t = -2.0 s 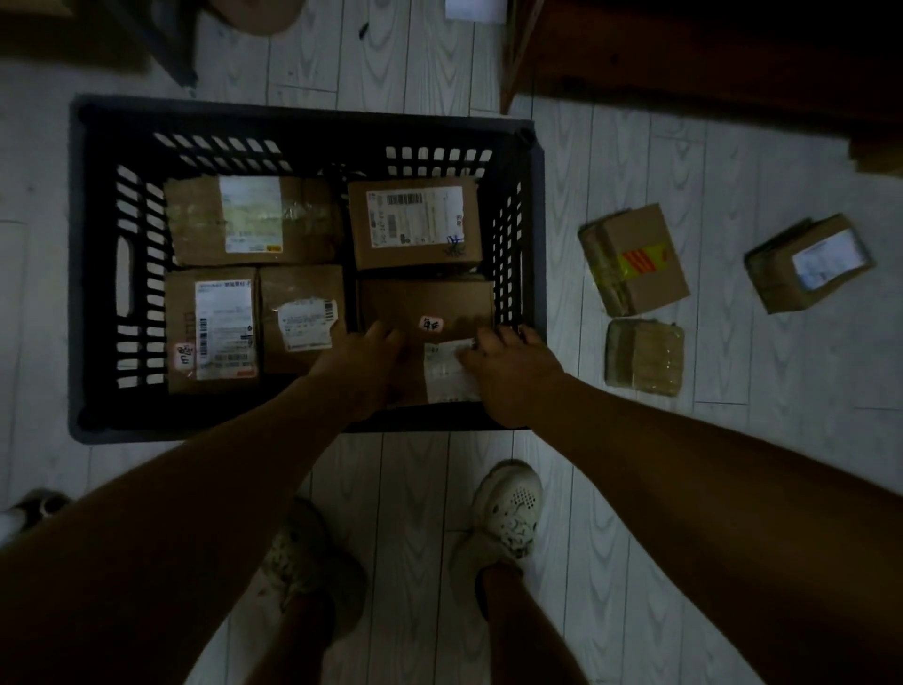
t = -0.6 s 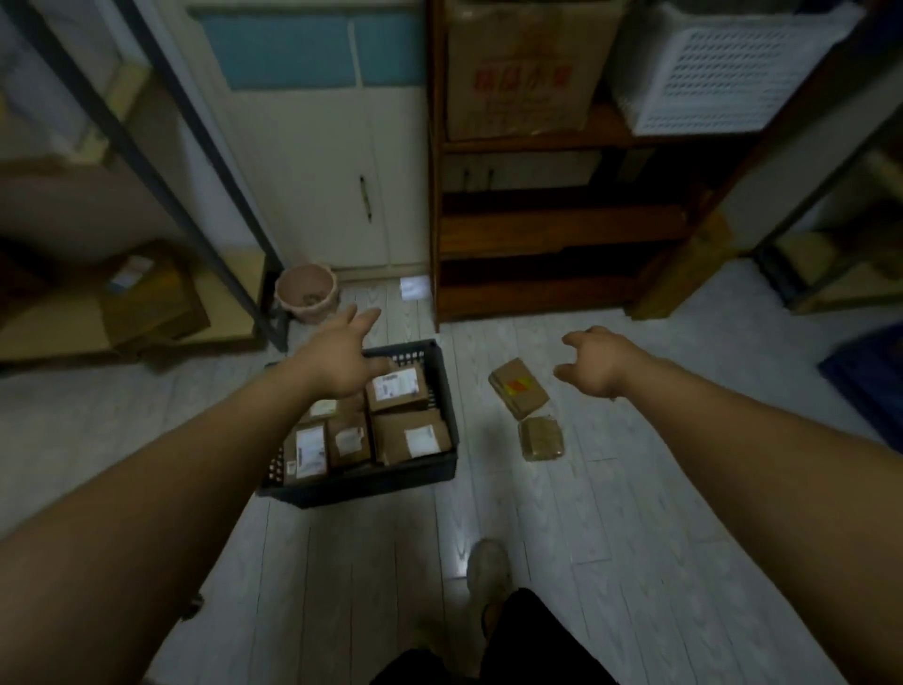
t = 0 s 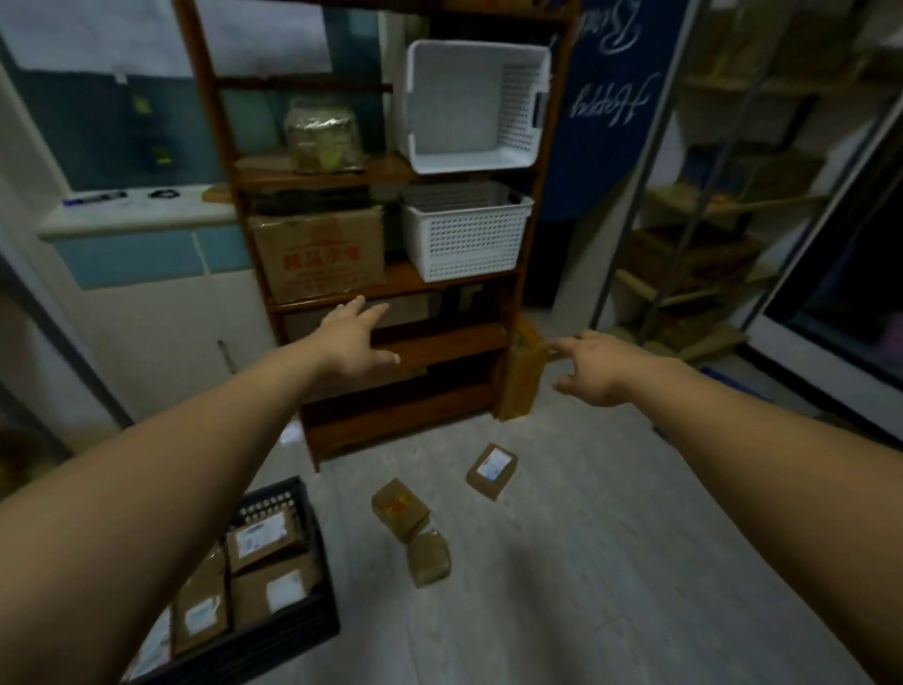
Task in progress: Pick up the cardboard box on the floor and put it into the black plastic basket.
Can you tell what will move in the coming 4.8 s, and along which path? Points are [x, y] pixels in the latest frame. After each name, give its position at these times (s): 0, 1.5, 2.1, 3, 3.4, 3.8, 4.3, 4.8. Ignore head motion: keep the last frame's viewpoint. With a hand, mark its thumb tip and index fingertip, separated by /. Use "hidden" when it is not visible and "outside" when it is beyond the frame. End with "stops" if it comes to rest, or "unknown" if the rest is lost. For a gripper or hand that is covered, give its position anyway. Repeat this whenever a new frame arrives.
cardboard box with white and blue label: [492, 470] [492, 470] [489, 469] [479, 380] [485, 322] [463, 302] [239, 363] [116, 376]
left hand: [399, 354]/[385, 296] [477, 417]/[453, 413] [489, 469]/[474, 480] [471, 382]/[450, 373] [467, 330]/[441, 312] [466, 337]/[413, 288] [224, 427]/[164, 348] [92, 429]/[43, 369]
right hand: [549, 378]/[547, 339] [535, 392]/[529, 382] [500, 454]/[504, 442] [500, 370]/[502, 370] [505, 335]/[504, 289] [488, 334]/[475, 270] [283, 401]/[269, 320] [145, 400]/[155, 341]

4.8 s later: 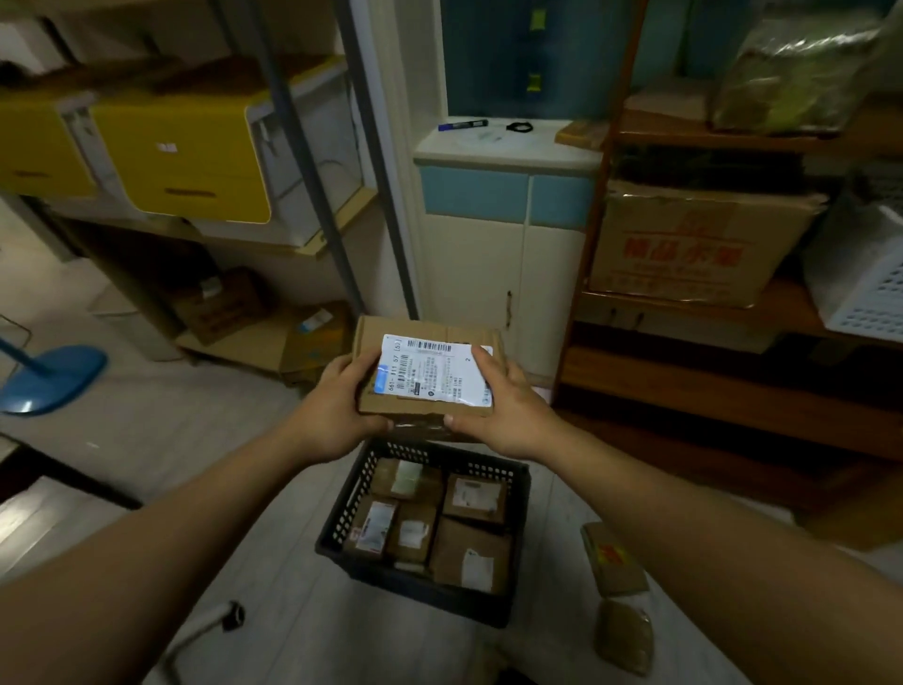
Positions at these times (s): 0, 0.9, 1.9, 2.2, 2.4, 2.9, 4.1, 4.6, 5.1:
cardboard box with white and blue label: [429, 373] [449, 454] [472, 525] stops
left hand: [392, 423]/[377, 337] [424, 465]/[433, 434] [445, 529]/[450, 492] [431, 493]/[436, 464] [425, 481]/[431, 444] [485, 515]/[491, 439] [682, 577]/[650, 530] [636, 600]/[601, 569] [623, 625]/[601, 612]
right hand: [445, 417]/[474, 339] [449, 481]/[480, 446] [472, 535]/[493, 517] [481, 507]/[505, 496] [493, 511]/[523, 497] [631, 586]/[692, 545] [799, 643]/[807, 599] [690, 617]/[696, 604] [628, 639]/[629, 636]

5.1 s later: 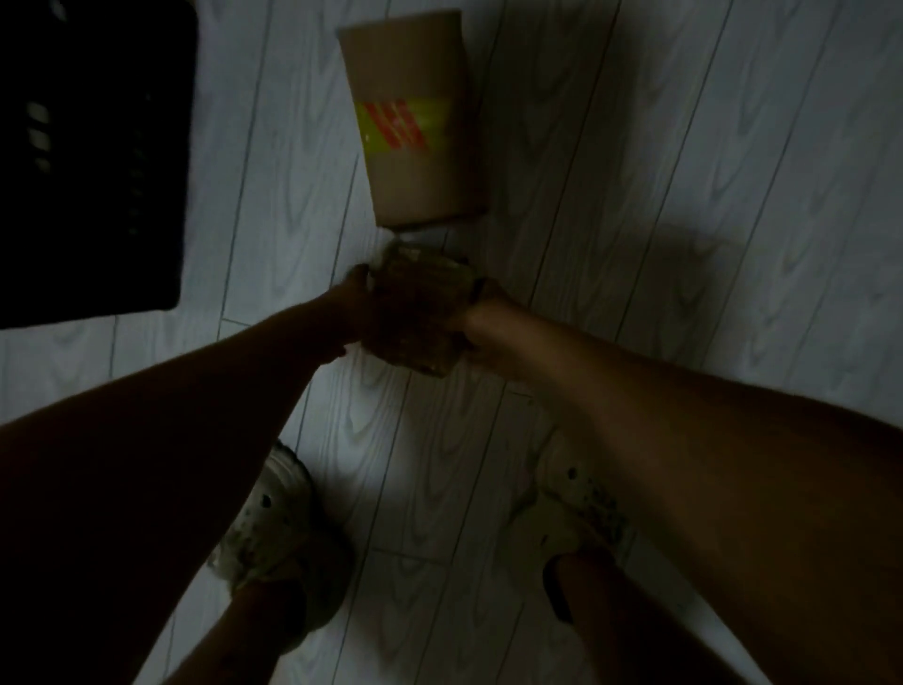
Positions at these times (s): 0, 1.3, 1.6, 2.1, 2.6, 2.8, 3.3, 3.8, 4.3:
small box wrapped in shiny tape: [419, 308] hidden hidden hidden hidden hidden hidden hidden outside

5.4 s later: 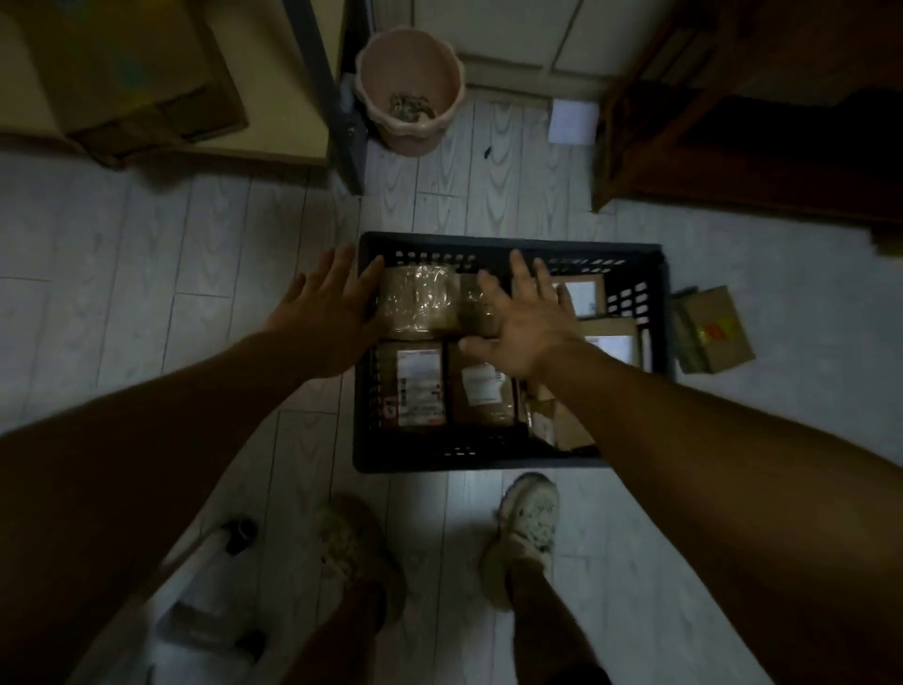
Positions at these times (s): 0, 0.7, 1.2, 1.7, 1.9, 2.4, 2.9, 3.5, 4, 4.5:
cardboard box with yellow and red tape: [711, 331] [711, 331] [711, 331] [711, 331] [711, 331] [709, 327] [706, 320] outside outside hidden

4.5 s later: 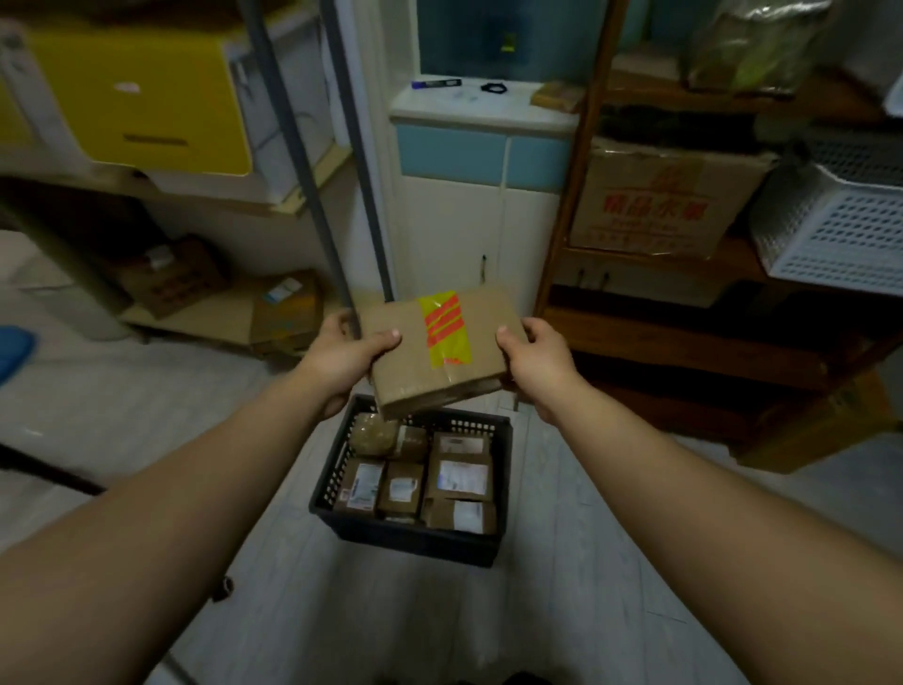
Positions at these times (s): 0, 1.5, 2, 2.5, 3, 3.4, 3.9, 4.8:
cardboard box with yellow and red tape: [443, 346] [457, 430] [459, 426] [465, 432] [463, 430] [460, 417] [402, 415] [370, 470]
left hand: [398, 334]/[357, 313] [431, 432]/[432, 413] [434, 417]/[436, 416] [452, 437]/[441, 406] [455, 433]/[440, 402] [442, 420]/[433, 397] [379, 418]/[373, 390] [354, 480]/[352, 466]
right hand: [503, 322]/[511, 314] [464, 439]/[485, 410] [466, 429]/[489, 405] [467, 437]/[493, 415] [459, 431]/[491, 412] [455, 419]/[487, 399] [404, 419]/[432, 396] [377, 456]/[396, 432]

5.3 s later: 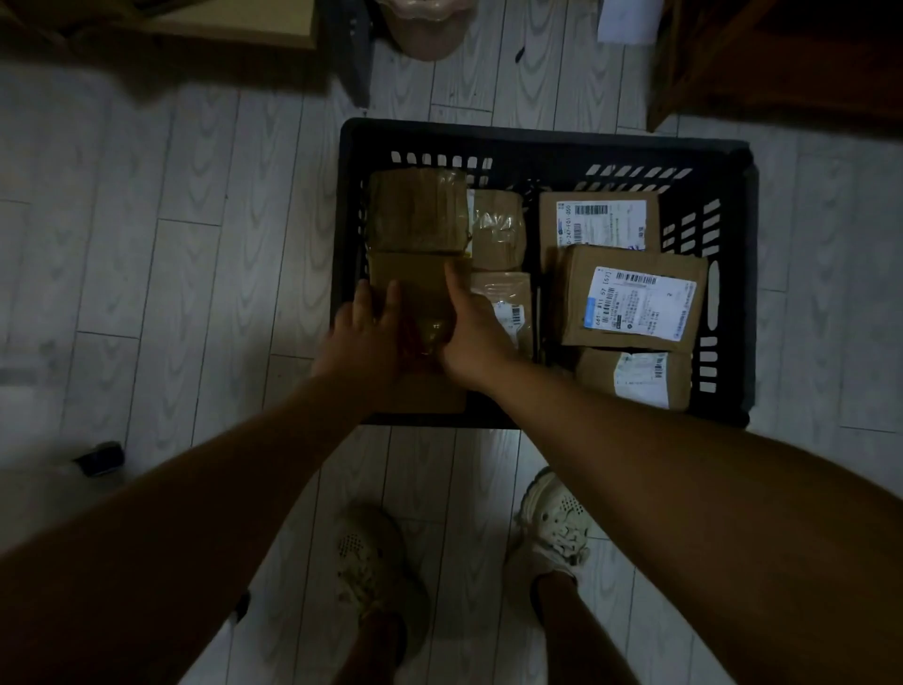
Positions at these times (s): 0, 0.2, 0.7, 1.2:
left hand: [414, 358]/[392, 273] [410, 351]/[385, 275] [397, 366]/[384, 285] [453, 293]/[431, 215]
right hand: [437, 346]/[451, 254] [413, 343]/[433, 259] [411, 384]/[420, 298] [598, 292]/[654, 228]

